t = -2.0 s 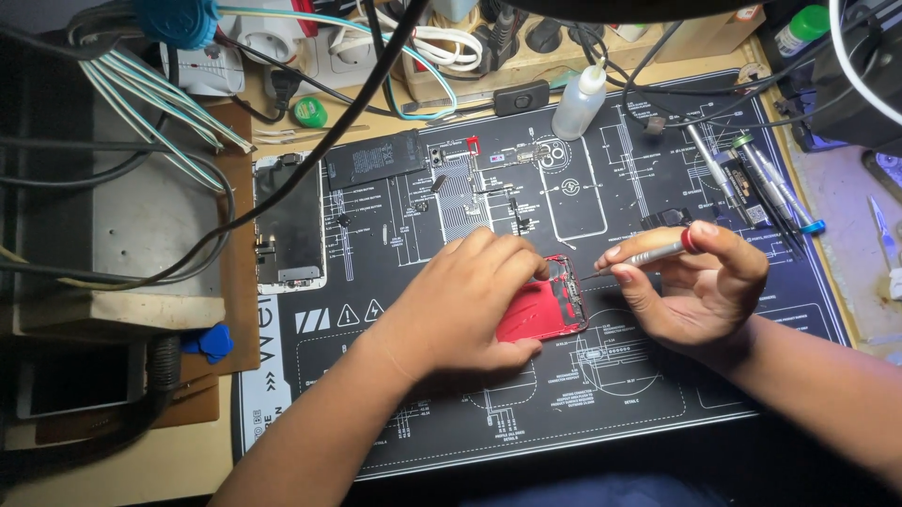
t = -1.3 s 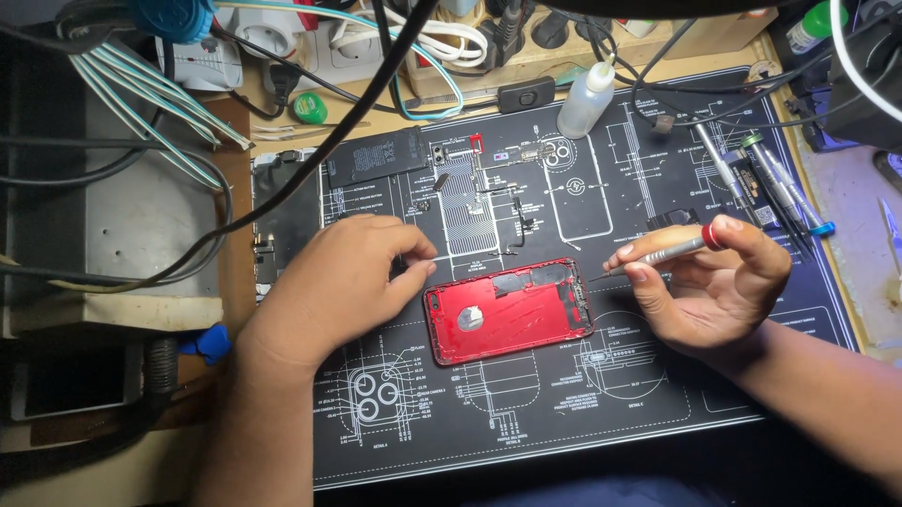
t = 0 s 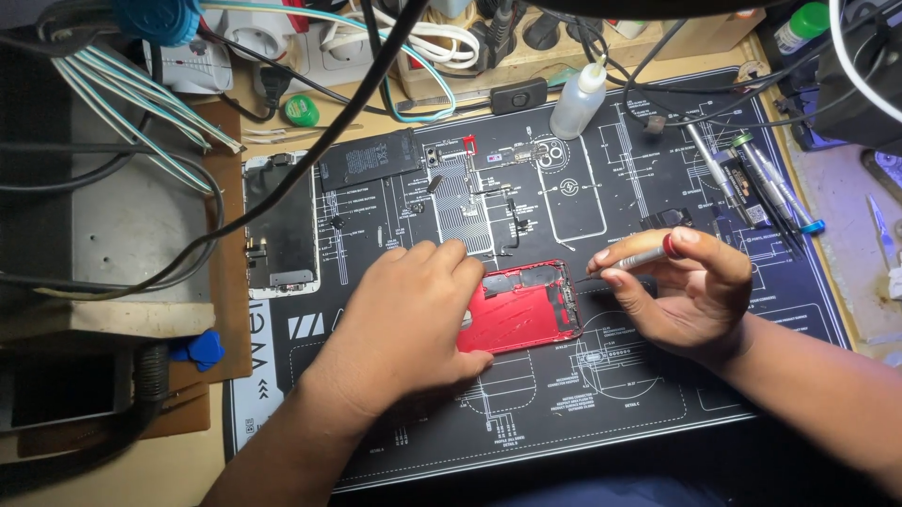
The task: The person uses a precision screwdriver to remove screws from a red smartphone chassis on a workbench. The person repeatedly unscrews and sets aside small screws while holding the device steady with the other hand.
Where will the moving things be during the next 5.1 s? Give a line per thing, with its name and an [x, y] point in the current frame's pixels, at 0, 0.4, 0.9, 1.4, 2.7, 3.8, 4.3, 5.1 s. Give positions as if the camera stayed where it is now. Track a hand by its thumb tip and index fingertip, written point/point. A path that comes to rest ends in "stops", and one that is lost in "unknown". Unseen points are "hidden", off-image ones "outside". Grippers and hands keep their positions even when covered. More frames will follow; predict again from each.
silver precision screwdriver with red cap: [637, 259] [618, 266] [613, 274] [604, 288] [608, 270] [695, 148] [689, 156] [692, 178]
left hand: [489, 362]/[461, 296] [490, 362]/[462, 297] [491, 360]/[463, 295] [490, 359]/[465, 294] [480, 359]/[470, 278] [489, 361]/[461, 296] stops
right hand: [615, 278]/[678, 243] [600, 286]/[646, 248] [588, 292]/[631, 264] [592, 312]/[628, 288] [591, 286]/[629, 251] [668, 153]/[681, 142] [666, 156]/[655, 149] [664, 171]/[642, 162]

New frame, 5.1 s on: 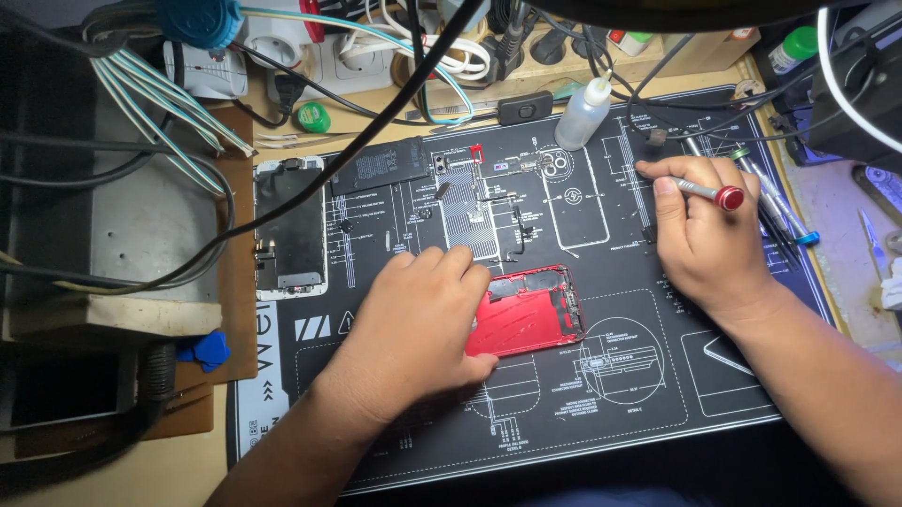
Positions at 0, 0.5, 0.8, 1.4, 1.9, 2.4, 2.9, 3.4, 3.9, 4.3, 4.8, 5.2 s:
silver precision screwdriver with red cap: [693, 189] [737, 189] [678, 261] [621, 269] [609, 287] [601, 295] [613, 284] [615, 276] [666, 231] [719, 158] [693, 159] [676, 185]
right hand: [666, 181]/[645, 173] [695, 173]/[690, 169] [634, 262]/[705, 188] [602, 291]/[648, 246] [584, 305]/[629, 271] [591, 310]/[618, 290] [597, 299]/[634, 271] [587, 302]/[642, 255] [642, 253]/[757, 185] [672, 158]/[687, 155] [653, 162]/[662, 157] [644, 177]/[632, 170]

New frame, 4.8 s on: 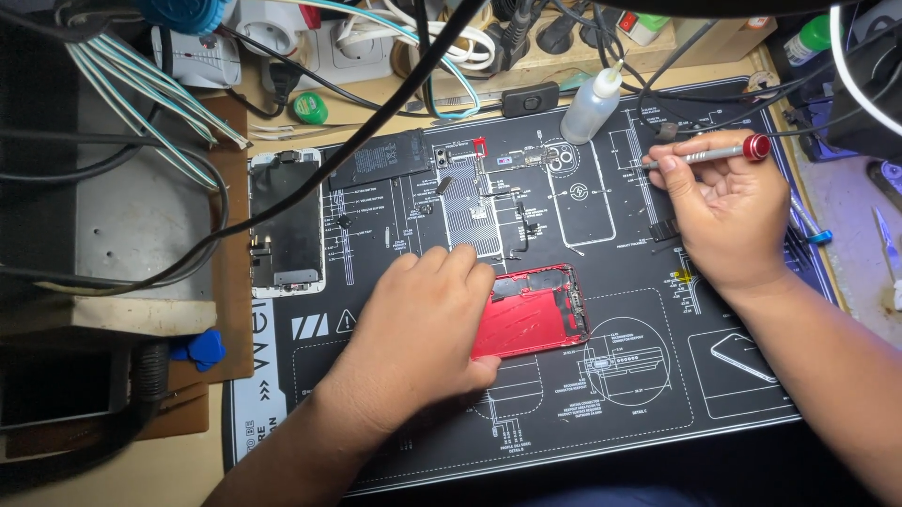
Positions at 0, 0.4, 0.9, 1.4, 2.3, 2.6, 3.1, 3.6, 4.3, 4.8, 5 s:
silver precision screwdriver with red cap: [706, 155] [687, 181] [677, 191] [743, 195] [632, 294] [631, 294] [628, 299] [617, 306] [624, 305] [624, 299] [626, 296]
right hand: [664, 157]/[673, 152] [654, 173]/[641, 166] [654, 184]/[637, 175] [701, 175]/[690, 160] [609, 310]/[671, 282] [608, 311]/[664, 283] [602, 315]/[661, 288] [608, 317]/[639, 302] [599, 319]/[655, 299] [598, 324]/[657, 290] [613, 312]/[660, 284]

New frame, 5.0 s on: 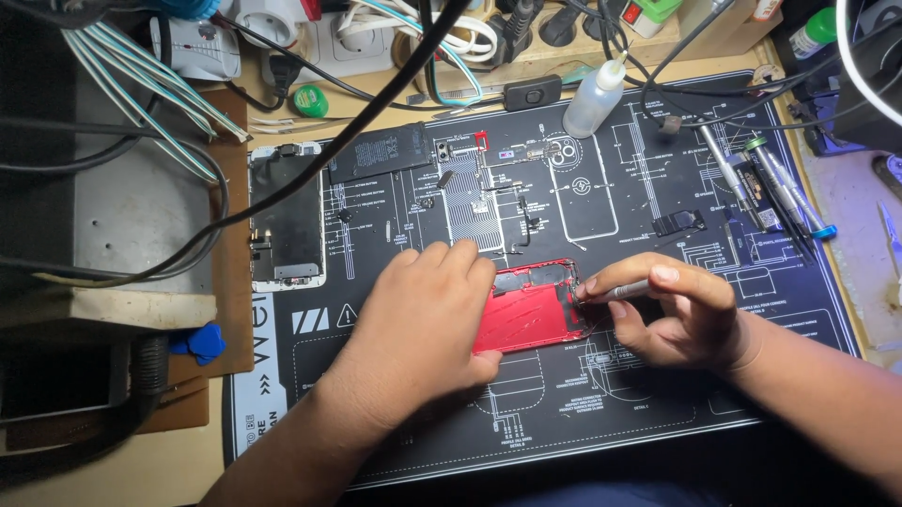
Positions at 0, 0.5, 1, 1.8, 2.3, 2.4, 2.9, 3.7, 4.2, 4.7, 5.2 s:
silver precision screwdriver with red cap: [627, 290] [666, 255] [721, 151] [704, 170] [687, 196] [694, 193] [739, 193] [716, 207] [740, 190] [758, 186] [753, 187]
left hand: [498, 357]/[475, 296] [497, 355]/[475, 296] [496, 355]/[473, 299] [495, 356]/[474, 298] [496, 357]/[472, 300] [495, 357]/[471, 299] [494, 357]/[473, 299] [571, 290]/[558, 307] [573, 293]/[561, 320] [579, 297]/[565, 321] [581, 299]/[570, 319]
right hand: [614, 306]/[662, 277] [639, 275]/[715, 235] [678, 159]/[697, 147] [666, 169]/[668, 168] [658, 188]/[642, 179] [664, 185]/[647, 179] [695, 175]/[706, 172] [669, 212]/[802, 153] [690, 192]/[839, 139] [709, 182]/[865, 131] [705, 183]/[840, 136]

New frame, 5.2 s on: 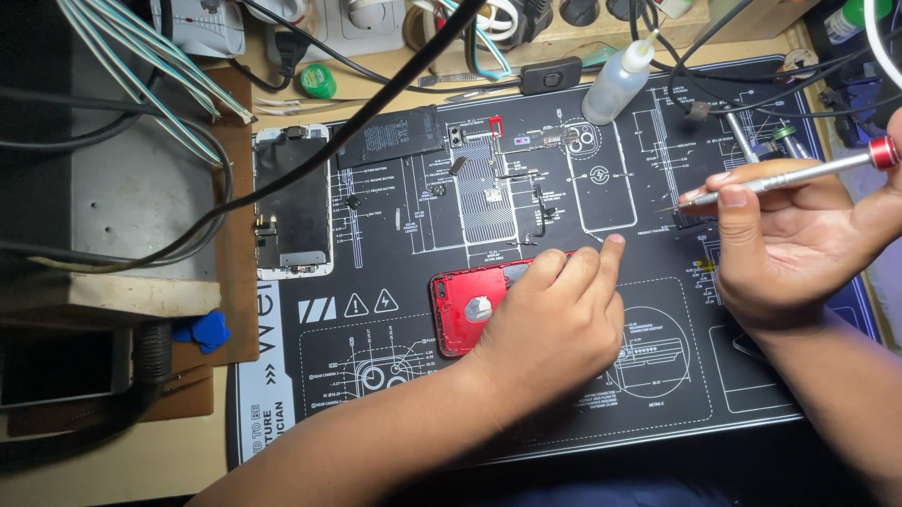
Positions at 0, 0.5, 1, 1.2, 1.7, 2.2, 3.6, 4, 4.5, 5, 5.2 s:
silver precision screwdriver with red cap: [786, 177] [785, 178] [788, 182] [793, 182] [820, 181] [744, 306] [692, 174] [699, 172] [777, 231] [722, 249] [697, 277]
left hand: [600, 292]/[586, 313] [608, 286]/[588, 309] [568, 271]/[555, 291] [577, 275]/[567, 297] [603, 279]/[576, 307] [606, 277]/[609, 275] [551, 265]/[542, 251] [551, 271]/[541, 254] [564, 361]/[553, 263] [561, 338]/[561, 249] [559, 341]/[561, 247]
right hand: [734, 173]/[889, 124] [734, 177]/[885, 124] [736, 177]/outside [745, 177]/outside [767, 177]/outside [714, 320]/[680, 271] [684, 180]/[676, 167] [695, 179]/[704, 200] [805, 235]/[743, 218] [678, 262]/[792, 225] [658, 293]/[749, 266]

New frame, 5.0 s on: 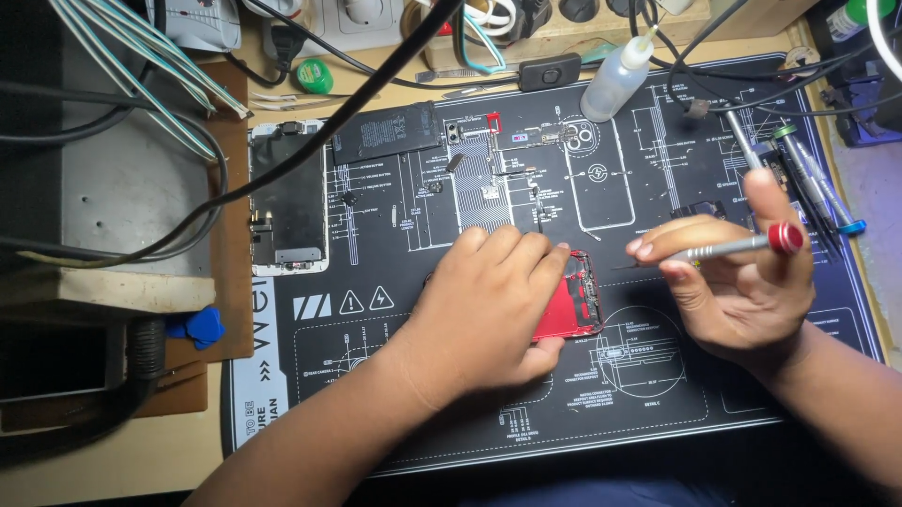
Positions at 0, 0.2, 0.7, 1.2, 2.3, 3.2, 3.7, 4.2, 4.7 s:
silver precision screwdriver with red cap: [719, 249] [694, 277] [654, 284] [650, 286] [644, 294] [643, 300] [699, 259] [785, 138] [773, 142]
right hand: [675, 262]/[789, 226] [655, 293]/[746, 266] [628, 300]/[700, 273] [617, 307]/[689, 272] [630, 306]/[683, 285] [626, 313]/[680, 296] [661, 277]/[775, 239] [736, 139]/[767, 130] [729, 144]/[754, 134]

